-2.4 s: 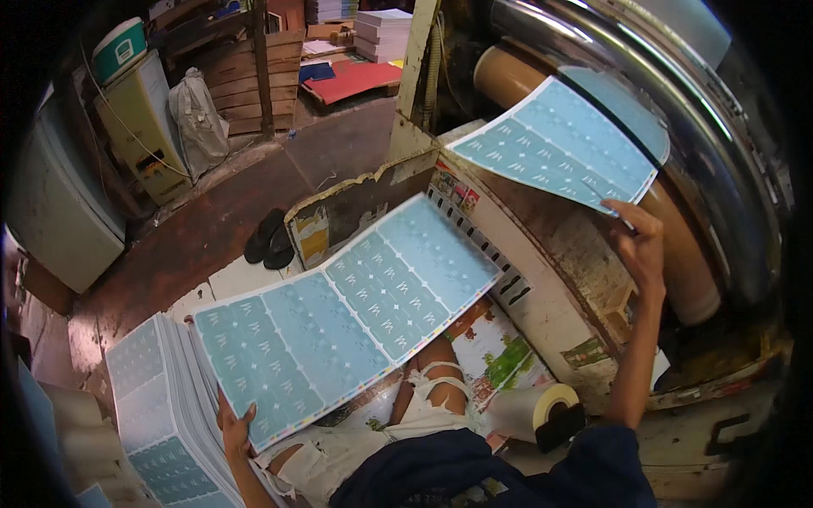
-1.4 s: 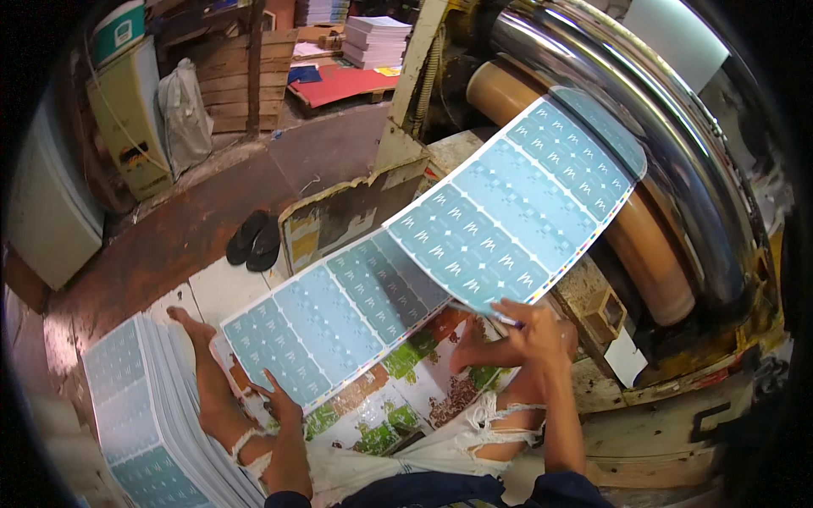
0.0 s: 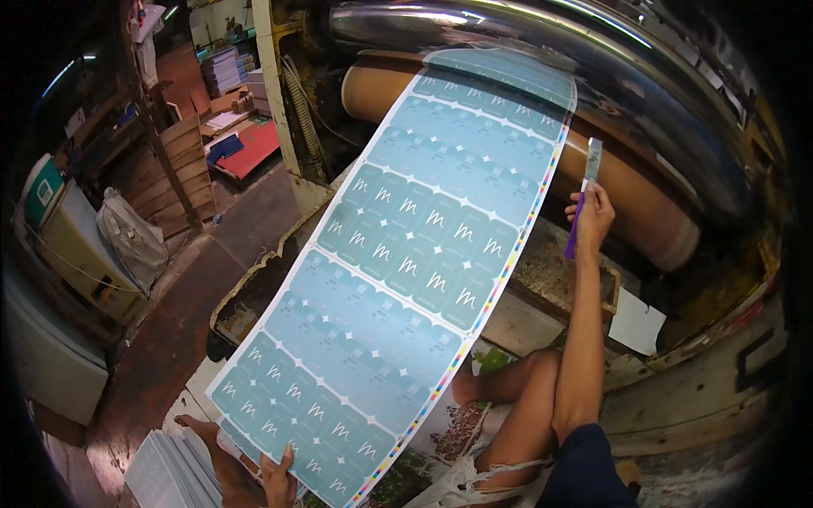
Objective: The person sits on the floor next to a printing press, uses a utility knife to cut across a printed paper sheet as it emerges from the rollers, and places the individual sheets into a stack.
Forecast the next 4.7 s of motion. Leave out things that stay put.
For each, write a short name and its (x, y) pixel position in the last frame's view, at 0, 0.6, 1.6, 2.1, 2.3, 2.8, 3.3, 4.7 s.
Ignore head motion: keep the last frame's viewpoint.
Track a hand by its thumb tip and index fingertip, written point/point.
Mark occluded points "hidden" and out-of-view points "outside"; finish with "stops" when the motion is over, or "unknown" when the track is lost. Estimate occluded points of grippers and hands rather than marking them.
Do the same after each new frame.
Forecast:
purple-handled utility knife: (584, 193) (571, 193) (525, 205) (486, 272) (477, 280) (431, 355) (407, 394) (550, 223)
blue patterned printed sheet: (396, 290) hidden (342, 368) (325, 396) (326, 391) (318, 393) (318, 393) hidden
blue patterned printed sheet: (493, 99) hidden (491, 141) (478, 180) (467, 185) (446, 225) (434, 259) (397, 346)
right hand: (588, 182)/(581, 180) (552, 203)/(556, 190) (542, 219)/(526, 207) (492, 289)/(485, 282) (487, 298)/(485, 293) (463, 358)/(467, 355) (436, 396)/(444, 388) (550, 215)/(546, 217)

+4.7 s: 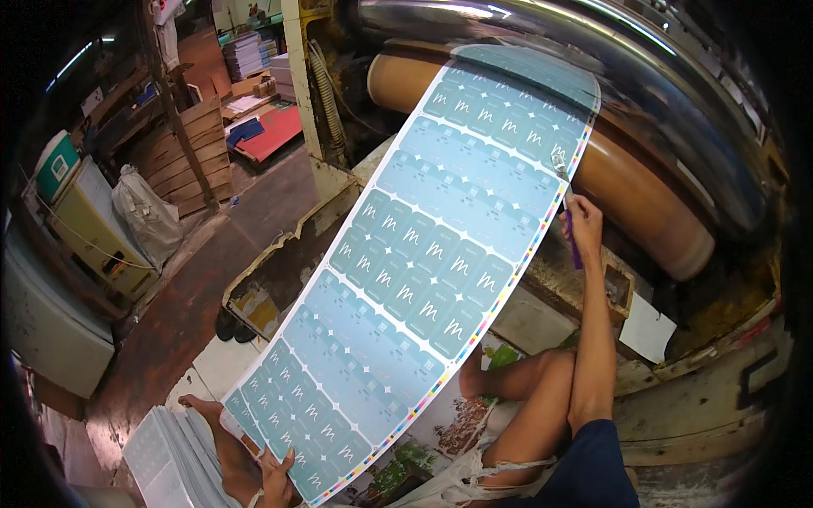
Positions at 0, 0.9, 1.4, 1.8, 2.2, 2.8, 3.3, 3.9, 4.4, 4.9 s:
purple-handled utility knife: (568, 203) (552, 197) (517, 221) (484, 248) (473, 311) (445, 355) (527, 203) (608, 139) (575, 198) (559, 226)
blue patterned printed sheet: (400, 298) (341, 349) (326, 357) (330, 356) (283, 388) stops
blue patterned printed sheet: (506, 117) (515, 136) (491, 144) (464, 180) (472, 180) (474, 215) (446, 225) (453, 230) (400, 306) (375, 335)
blue patterned printed sheet: hidden hidden hidden hidden hidden hidden hidden (538, 66) (510, 115) (505, 132)
left hand: (295, 453)/(282, 433) (241, 486)/(227, 473) (254, 448)/(243, 435) (292, 447)/(251, 439) (321, 462)/(264, 445) (410, 337)/(408, 328) (376, 376)/(365, 363) (351, 405)/(334, 389) (297, 474)/(282, 455) (268, 499)/(247, 483)
right hand: (568, 194)/(564, 197) (565, 212)/(554, 194) (521, 240)/(515, 231) (488, 268)/(490, 265) (485, 322)/(495, 316) (470, 369)/(464, 361) (523, 212)/(524, 223) (608, 122)/(600, 124) (582, 207)/(587, 190) (568, 232)/(567, 211)

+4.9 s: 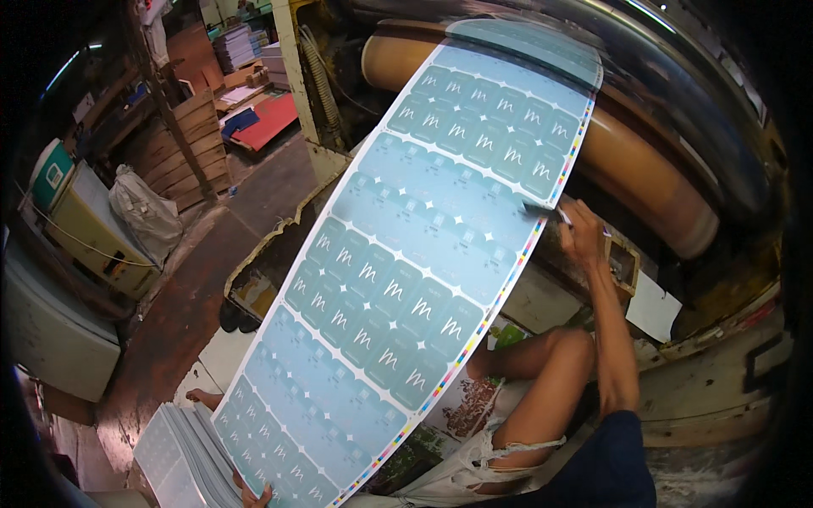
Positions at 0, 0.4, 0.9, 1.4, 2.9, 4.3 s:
purple-handled utility knife: (551, 212) (540, 208) (543, 254) (511, 293) (516, 286) (527, 285)
blue patterned printed sheet: (371, 324) (368, 338) (337, 396) (351, 369) (327, 424) hidden
blue patterned printed sheet: (495, 117) (494, 115) (530, 164) (508, 210) (488, 258) (354, 403)
left hand: (271, 490)/(250, 475) (267, 501)/(251, 491) (269, 500)/(255, 491) (294, 451)/(285, 444) (409, 413)/(398, 400) (297, 486)/(288, 474)
right hand: (561, 218)/(559, 197) (560, 209)/(536, 182) (535, 274)/(536, 267) (508, 313)/(514, 305) (520, 307)/(526, 308) (549, 292)/(526, 269)

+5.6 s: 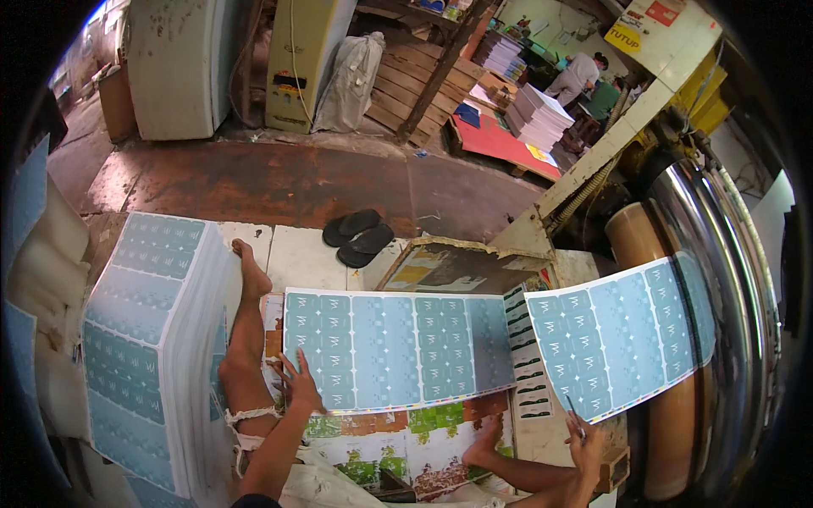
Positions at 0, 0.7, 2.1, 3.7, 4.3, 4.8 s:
purple-handled utility knife: (575, 419) (507, 451) (668, 372) (691, 320) (663, 367) (641, 385)
blue patterned printed sheet: (615, 340) (591, 347) (662, 336) (619, 327) (700, 331) (705, 324)
blue patterned printed sheet: hidden hidden (668, 295) (690, 293) (692, 310) (678, 315)
left hand: (317, 399)/(296, 349) (392, 411)/(380, 383) (383, 396)/(380, 381) (225, 353)/(221, 337) (293, 327)/(291, 312) (292, 372)/(271, 323)
right hand: (572, 426)/(572, 415) (506, 462)/(512, 435) (677, 362)/(670, 361) (693, 332)/(693, 317) (669, 377)/(667, 364) (650, 392)/(645, 384)

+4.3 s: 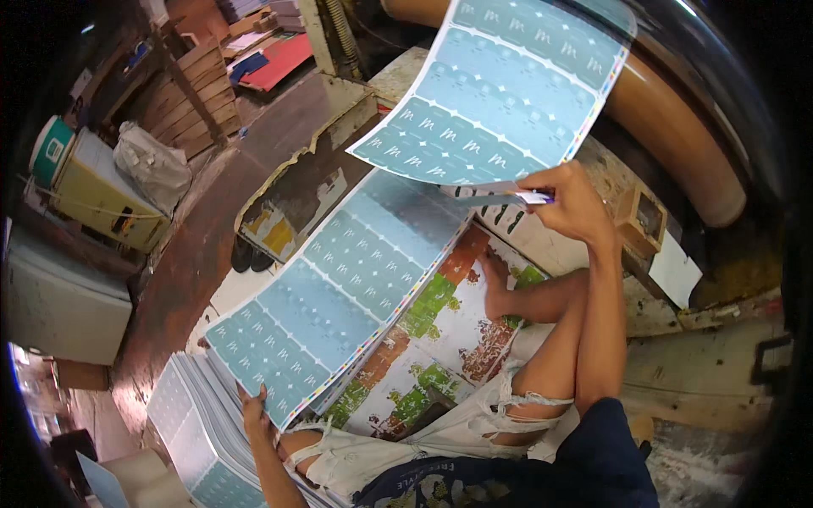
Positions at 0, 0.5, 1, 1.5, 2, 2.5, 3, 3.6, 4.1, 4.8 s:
purple-handled utility knife: (511, 198) (477, 257) (423, 344) (430, 308) (620, 94) (604, 99) (591, 91) (554, 119) (508, 155) (450, 244)
blue patterned printed sheet: (340, 292) (290, 333) (290, 333) (290, 333) (290, 333) (290, 333) (290, 333) (290, 333) hidden hidden
blue patterned printed sheet: (502, 91) (475, 123) (458, 163) (502, 117) hidden outside (489, 119) (371, 242) (349, 266) (306, 296)
blue patterned printed sheet: hidden hidden hidden hidden outside outside (537, 44) (524, 66) (504, 79) (492, 121)
left hand: (263, 389)/(258, 380) (302, 396)/(263, 390) (341, 384)/(289, 366) (369, 329)/(361, 316) (328, 369)/(318, 352) (292, 410)/(282, 396) (273, 434)/(260, 424) (258, 408)/(250, 402) (285, 377)/(273, 374) (330, 393)/(288, 370)
right hand: (533, 203)/(516, 189) (499, 255)/(484, 249) (452, 331)/(450, 322) (451, 302)/(441, 295) (622, 77)/(612, 80) (612, 108)/(626, 70) (603, 106)/(589, 82) (561, 135)/(557, 131) (518, 179)/(525, 177) (484, 254)/(486, 243)

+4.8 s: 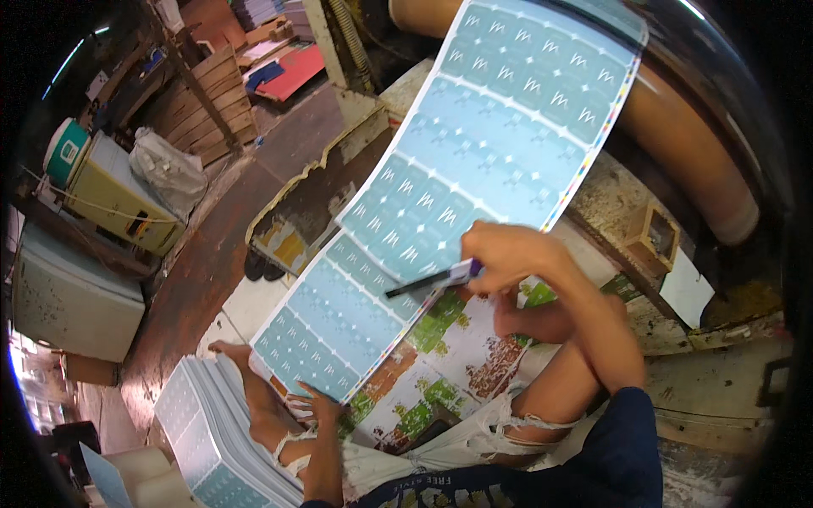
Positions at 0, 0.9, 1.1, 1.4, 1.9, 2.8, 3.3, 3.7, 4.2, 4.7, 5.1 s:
purple-handled utility knife: (442, 278) (489, 216) (519, 178) (624, 128) (630, 118) (564, 146) (514, 172) (489, 210) (444, 281) (434, 302) (501, 159)
blue patterned printed sheet: (493, 146) (509, 145) (476, 144) (486, 131) (499, 40) (334, 294) (324, 291) (333, 272) stops
blue patterned printed sheet: hidden hidden (555, 8) (551, 28) (532, 41) (526, 71) (516, 84) (516, 92) (499, 121) (474, 149) (467, 179)
left hand: (335, 404)/(295, 381) (363, 337)/(351, 323) (341, 358)/(330, 343) (320, 379)/(311, 362) (294, 407)/(290, 392) (250, 422)/(240, 413) (282, 378)/(277, 372) (321, 400)/(281, 384) (347, 399)/(299, 373) (411, 293)/(407, 288) (370, 341)/(362, 327)
right hand: (474, 289)/(479, 278) (490, 234)/(480, 219) (525, 188)/(514, 175) (614, 118)/(612, 107) (620, 125)/(622, 117) (572, 161)/(561, 152) (525, 189)/(534, 188) (502, 225)/(511, 221) (463, 287)/(472, 274) (465, 313)/(469, 299) (507, 166)/(503, 167)

